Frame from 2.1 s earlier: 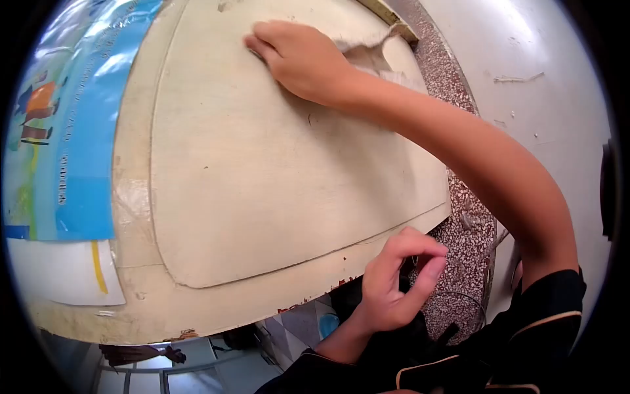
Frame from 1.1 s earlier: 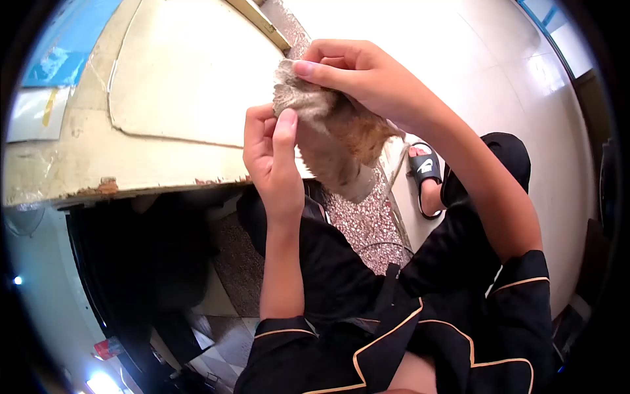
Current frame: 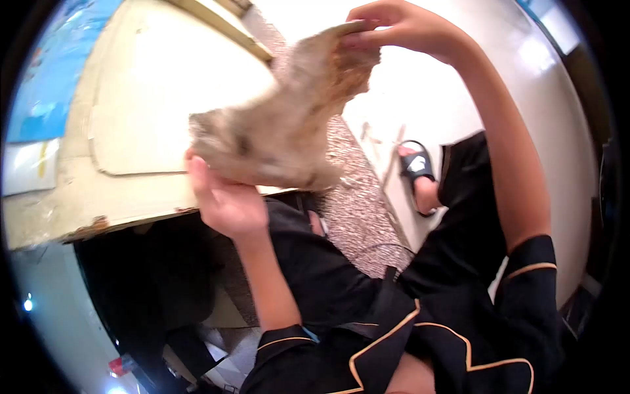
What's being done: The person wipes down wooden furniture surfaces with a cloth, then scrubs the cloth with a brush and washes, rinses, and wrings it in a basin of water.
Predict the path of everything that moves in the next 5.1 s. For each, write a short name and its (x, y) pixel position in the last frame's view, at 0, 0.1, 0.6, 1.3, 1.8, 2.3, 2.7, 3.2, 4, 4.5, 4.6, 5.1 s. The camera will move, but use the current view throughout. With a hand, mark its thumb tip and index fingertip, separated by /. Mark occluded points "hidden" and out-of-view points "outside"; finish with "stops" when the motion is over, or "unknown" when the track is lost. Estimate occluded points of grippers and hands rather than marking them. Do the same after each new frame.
gray cleaning cloth: (287, 120) (328, 104) (200, 83) (122, 104) (122, 124) (124, 127) (156, 71) (132, 80) (132, 77) (131, 86) (129, 89) (126, 106)
left hand: (182, 165)/(202, 136) (182, 178)/(215, 134) (268, 84)/(178, 70) (246, 80)/(157, 80) (266, 81)/(177, 64) (257, 84)/(179, 58) (249, 88)/(191, 60) (254, 92)/(191, 64) (240, 94)/(175, 77) stops
right hand: (357, 43)/(345, 41) (333, 24)/(315, 21) (130, 57)/(140, 60) (81, 92)/(80, 77) (80, 93)/(78, 87) (82, 83)/(82, 77) (122, 41)/(126, 53) (109, 47)/(124, 27) (101, 57)/(104, 67) (97, 85)/(109, 91) (96, 86)/(108, 93) (95, 92)/(111, 97)

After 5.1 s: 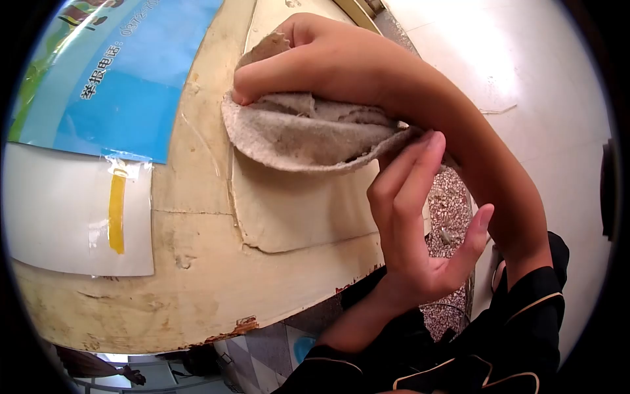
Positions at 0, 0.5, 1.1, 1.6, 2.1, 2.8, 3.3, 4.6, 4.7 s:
gray cleaning cloth: (310, 130) (345, 97) (428, 126) (467, 153) (373, 113) (373, 100) (384, 237) (427, 341) (398, 355)
left hand: (479, 203)/(427, 135) (474, 194)/(422, 132) (442, 169)/(334, 143) (421, 180)/(390, 176) (422, 165)/(374, 129) (434, 189)/(414, 145) (500, 277)/(508, 262) (400, 331)/(407, 313) (400, 342)/(403, 326)
right hand: (243, 77)/(260, 87) (284, 36)/(282, 47) (397, 124)/(363, 110) (448, 119)/(418, 120) (288, 37)/(330, 28) (277, 85)/(276, 30) (349, 185)/(352, 135) (531, 271)/(511, 232) (502, 296)/(490, 253)

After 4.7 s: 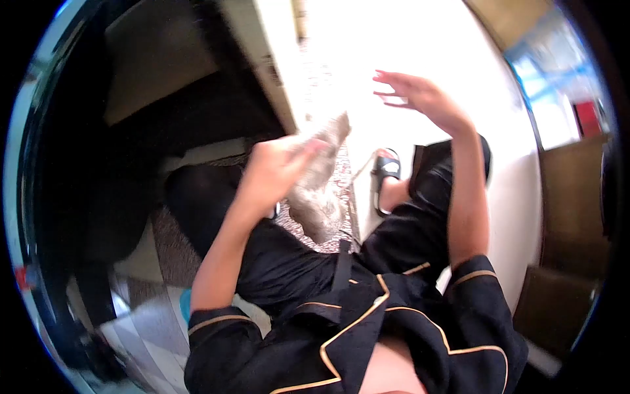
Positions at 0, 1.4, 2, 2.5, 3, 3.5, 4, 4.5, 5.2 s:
gray cleaning cloth: (317, 182) (234, 213) (173, 257) (192, 320) (221, 321) (220, 316) (224, 318) (228, 312) (230, 313)
left hand: (319, 148)/(314, 149) (228, 202)/(230, 204) (169, 245)/(175, 250) (176, 313)/(182, 310) (214, 331)/(213, 335) (213, 319)/(211, 328) (226, 318)/(220, 319) (233, 317)/(233, 318) (234, 316)/(235, 317)
right hand: (396, 94)/(377, 75) (302, 182)/(320, 185) (180, 251)/(176, 246) (159, 299)/(160, 291) (179, 301)/(178, 300) (198, 311)/(195, 312) (231, 313)/(222, 314) (234, 309)/(234, 308) (231, 309)/(232, 307)

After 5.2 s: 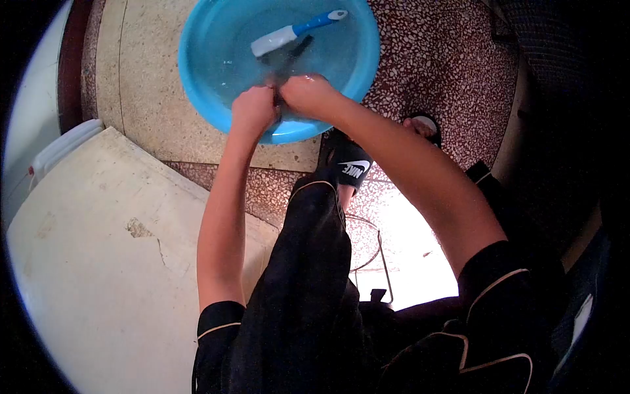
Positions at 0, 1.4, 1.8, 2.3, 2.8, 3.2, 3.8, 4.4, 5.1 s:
gray cleaning cloth: (278, 91) (275, 45) (267, 56) (267, 52) (271, 58) (273, 59) (273, 62) (272, 62) (269, 45)
left hand: (272, 102)/(266, 99) (250, 51)/(262, 40) (266, 71)/(254, 57) (269, 73)/(257, 60) (276, 80)/(264, 63) (277, 83)/(266, 67) (280, 83)/(268, 65) (280, 79)/(268, 63) (259, 57)/(248, 49)
right hand: (291, 100)/(292, 99) (259, 49)/(281, 13) (267, 42)/(269, 8) (275, 44)/(270, 30) (272, 49)/(269, 36) (267, 48)/(267, 34) (271, 56)/(269, 39) (268, 56)/(269, 38) (254, 41)/(253, 26)

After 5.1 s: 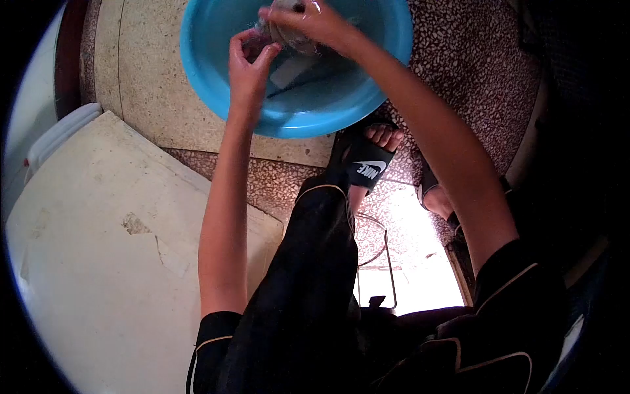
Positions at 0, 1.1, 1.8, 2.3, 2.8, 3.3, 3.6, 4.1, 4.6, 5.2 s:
gray cleaning cloth: (285, 28) (291, 3) (275, 27) (272, 33) (276, 11) outside outside outside (336, 7) (294, 11)
left hand: (273, 40)/(261, 31) (277, 32)/(265, 19) (271, 42)/(257, 26) (277, 44)/(262, 28) (280, 27)/(257, 3) outside outside outside outside (238, 20)/(258, 2)
right hand: (268, 22)/(268, 5) (280, 9)/outside (277, 33)/(271, 14) (275, 32)/(267, 18) outside outside outside outside outside outside

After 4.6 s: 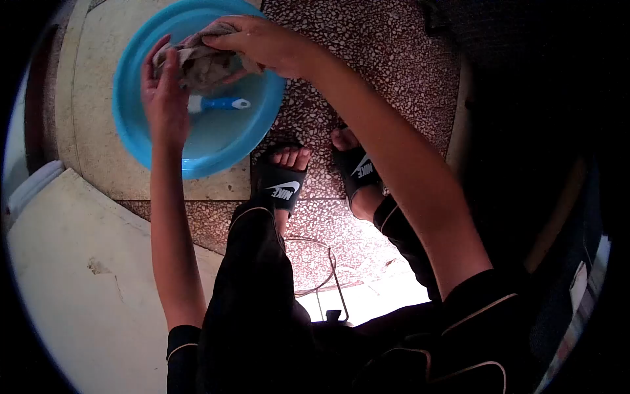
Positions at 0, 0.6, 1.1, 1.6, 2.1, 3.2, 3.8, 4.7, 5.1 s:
gray cleaning cloth: (205, 61) (179, 72) (181, 73) (150, 75) (152, 72) (224, 45) (352, 68) (371, 108) (348, 79)
left hand: (175, 55)/(169, 38) (145, 87)/(162, 67) (132, 93)/(135, 68) (109, 69)/(141, 49) (155, 57)/(151, 63) (134, 85)/(133, 83) (336, 71)/(333, 54) (322, 116)/(326, 94) (317, 98)/(311, 86)
right hand: (202, 45)/(203, 36) (190, 21)/(187, 36) (193, 6)/(195, 28) (150, 97)/(167, 41) (147, 45)/(153, 69) (207, 22)/(200, 33) (386, 71)/(376, 54) (425, 88)/(419, 88) (376, 111)/(379, 110)

